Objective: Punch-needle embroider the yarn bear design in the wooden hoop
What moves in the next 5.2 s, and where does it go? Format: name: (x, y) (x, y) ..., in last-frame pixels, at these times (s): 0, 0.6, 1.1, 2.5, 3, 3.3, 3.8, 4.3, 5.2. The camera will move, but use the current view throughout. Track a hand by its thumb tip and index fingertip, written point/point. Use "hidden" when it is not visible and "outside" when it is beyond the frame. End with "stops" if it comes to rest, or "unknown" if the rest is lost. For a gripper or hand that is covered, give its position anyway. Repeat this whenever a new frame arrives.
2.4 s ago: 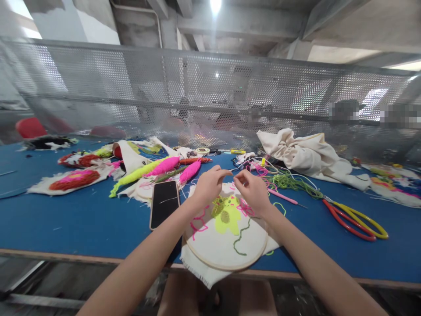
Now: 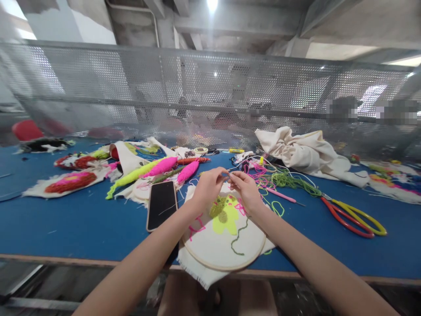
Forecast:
olive green yarn strand: (230, 172) (229, 174) (240, 156) hidden hidden hidden hidden hidden (240, 125)
left hand: (225, 177)/(230, 176) (228, 177)/(229, 181) (243, 141)/(242, 143) (231, 123)/(233, 119) (234, 116)/(233, 126) (230, 118)/(235, 125) (233, 119)/(237, 125) (239, 114)/(244, 122) (239, 137)/(242, 134)
right hand: (230, 175)/(229, 176) (231, 175)/(230, 176) (239, 167)/(234, 167) (238, 171)/(236, 175) (244, 171)/(241, 176) (245, 171)/(242, 175) (244, 172)/(241, 176) (245, 169)/(243, 174) (237, 174)/(236, 178)

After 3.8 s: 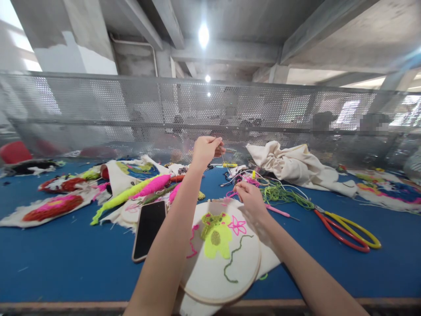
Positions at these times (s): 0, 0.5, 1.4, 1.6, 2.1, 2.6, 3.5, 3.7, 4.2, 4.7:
olive green yarn strand: hidden hidden (229, 144) (227, 144) (225, 144) (229, 143) (230, 165) stops
left hand: (222, 139)/(225, 145) (227, 135)/(232, 142) (228, 156)/(231, 153) (228, 155)/(229, 154) (230, 152)/(228, 152) (234, 152)/(233, 152) (226, 146)/(229, 160) (225, 147)/(227, 159) (227, 145)/(226, 160) (227, 143)/(227, 158)
right hand: (237, 188)/(234, 193) (237, 186)/(235, 191) (229, 192)/(228, 195) (229, 192)/(229, 195) (232, 189)/(232, 193) (233, 188)/(232, 192) (240, 186)/(235, 191) (239, 187)/(235, 192) stops

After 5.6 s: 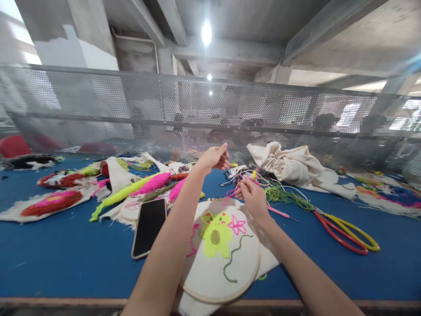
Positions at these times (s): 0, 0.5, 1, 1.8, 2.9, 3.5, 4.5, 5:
olive green yarn strand: (232, 167) (232, 167) (229, 148) (237, 148) (230, 150) (226, 147) (233, 149) (243, 172)
left hand: (227, 144)/(228, 157) (230, 143)/(230, 156) (241, 161)/(237, 166) (244, 164)/(246, 163) (240, 163)/(239, 166) (233, 161)/(234, 159) (235, 153)/(238, 153) (233, 160)/(233, 166)
right hand: (241, 183)/(237, 187) (239, 185)/(236, 189) (240, 183)/(238, 187) (240, 182)/(238, 186) (242, 185)/(238, 189) (236, 186)/(234, 191) (239, 185)/(238, 189) (252, 178)/(251, 180)

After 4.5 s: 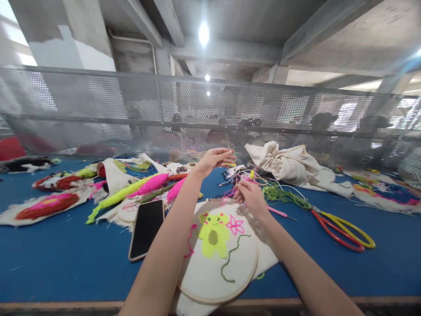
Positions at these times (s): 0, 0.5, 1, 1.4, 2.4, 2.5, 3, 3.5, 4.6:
pink punch needle: (276, 212) (276, 212) (276, 212) (279, 213) (204, 148) (202, 150) (202, 148) (201, 148) (230, 154)
olive green yarn strand: (230, 149) (240, 172) (272, 184) (274, 185) (250, 177) (249, 177) (247, 180) (246, 180) (242, 180)
left hand: (232, 153)/(235, 153) (231, 160)/(230, 166) unknown
right hand: (236, 185)/(235, 189) (249, 178)/(248, 180) (282, 172)/(281, 175) (283, 171)/(282, 172) (251, 181)/(248, 184) (250, 182)/(247, 185) (250, 184)/(246, 188) (250, 184)/(246, 189) (242, 185)/(241, 188)

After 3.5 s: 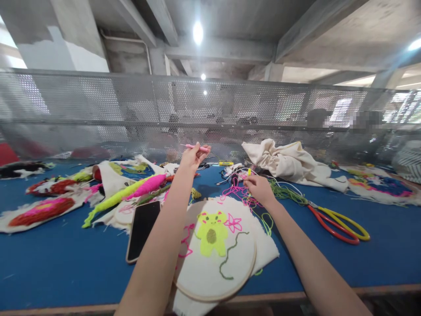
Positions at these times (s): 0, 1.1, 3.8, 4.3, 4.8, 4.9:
pink punch needle: (197, 147) (226, 153) (210, 186) (211, 194) (198, 177) (197, 177)
olive green yarn strand: (243, 178) (239, 178) (231, 184) (251, 177) (216, 203) (219, 199)
left hand: (199, 143)/(202, 146) (230, 154)/(229, 150) (217, 192)/(217, 193) (215, 197)/(206, 201) (207, 172)/(208, 178) (208, 173)/(207, 179)
right hand: (247, 182)/(244, 187) (239, 183)/(238, 186) (235, 181)/(231, 187) (259, 172)/(262, 177) (219, 204)/(211, 204) (222, 197)/(221, 205)

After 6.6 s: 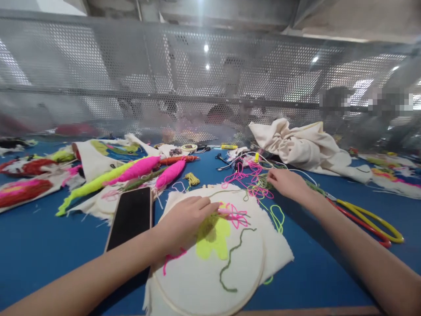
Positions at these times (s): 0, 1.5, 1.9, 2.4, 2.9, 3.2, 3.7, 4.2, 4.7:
pink punch needle: (222, 212) (221, 209) (221, 205) (216, 199) (222, 204) stops
olive green yarn strand: (259, 186) (228, 192) (242, 194) (231, 192) stops
thin wire needle threader: (283, 149) (259, 132) hidden hidden hidden hidden hidden hidden hidden
left hand: (204, 216)/(219, 208) (203, 216)/(218, 207) (201, 214)/(217, 205) (203, 207)/(215, 201) (209, 214)/(220, 206) (216, 213)/(225, 211) (220, 211)/(228, 211) stops
right hand: (269, 179)/(271, 182) (242, 204)/(245, 204) (256, 183)/(253, 189) (244, 200)/(237, 191) (242, 200)/(243, 204) (245, 200)/(248, 206) (248, 199)/(250, 207) (244, 197)/(242, 193) (244, 193)/(245, 196)

